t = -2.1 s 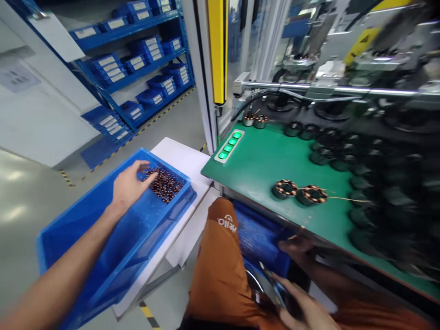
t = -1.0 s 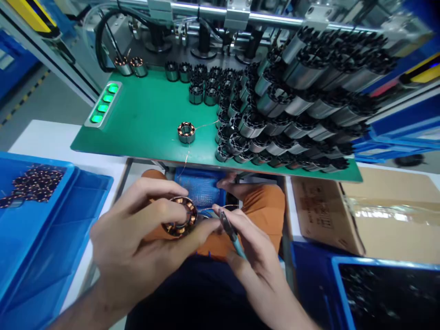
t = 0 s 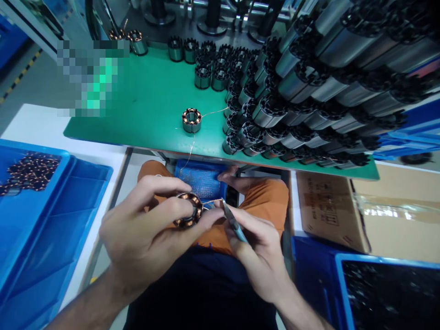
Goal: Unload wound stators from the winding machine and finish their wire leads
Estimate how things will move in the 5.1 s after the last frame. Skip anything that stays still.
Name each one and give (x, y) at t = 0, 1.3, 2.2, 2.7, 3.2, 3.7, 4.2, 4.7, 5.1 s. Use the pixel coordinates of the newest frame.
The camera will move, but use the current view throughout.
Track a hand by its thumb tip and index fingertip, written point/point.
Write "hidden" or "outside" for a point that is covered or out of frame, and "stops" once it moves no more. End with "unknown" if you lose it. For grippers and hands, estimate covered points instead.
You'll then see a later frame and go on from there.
copper-wound stator: (187, 210) (200, 194) outside outside outside outside hidden hidden hidden
copper-wound stator: (192, 120) (192, 120) (192, 120) (192, 120) (192, 120) (185, 135) (183, 199) (166, 212) (167, 215)
teal-handled wire cutters: (234, 225) (220, 218) (210, 198) (207, 200) (204, 203) (233, 216) (236, 217) (222, 220) (223, 225)
left hand: (213, 206)/(194, 214) (210, 200)/(204, 194) outside (18, 191)/(8, 194) (40, 142)/(32, 131) (196, 134)/(191, 141) (212, 195)/(192, 199) (201, 203)/(175, 215) (198, 205)/(174, 215)
right hand: (231, 235)/(213, 204) (216, 220)/(214, 190) (211, 200)/(210, 185) unknown

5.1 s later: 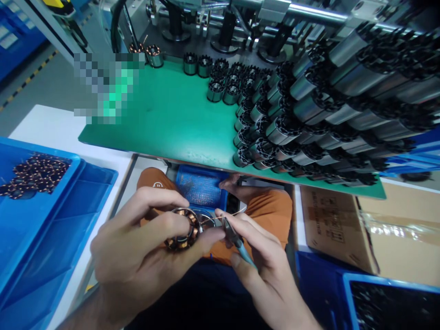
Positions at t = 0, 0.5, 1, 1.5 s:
copper-wound stator: (182, 229) (181, 223) (195, 200) (204, 206)
teal-handled wire cutters: (238, 242) (233, 234) (217, 234) (223, 231)
left hand: (215, 221)/(192, 230) (208, 213)/(189, 226) (193, 206)/(193, 207) (213, 212)/(211, 209)
right hand: (231, 244)/(215, 210) (231, 240)/(209, 213) (218, 234)/(211, 202) (223, 229)/(218, 202)

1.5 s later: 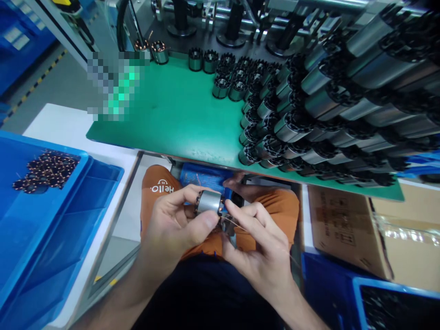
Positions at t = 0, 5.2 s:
left hand: (218, 210)/(216, 207) (237, 154)/(221, 126)
right hand: (228, 228)/(223, 200) (370, 183)/(381, 164)

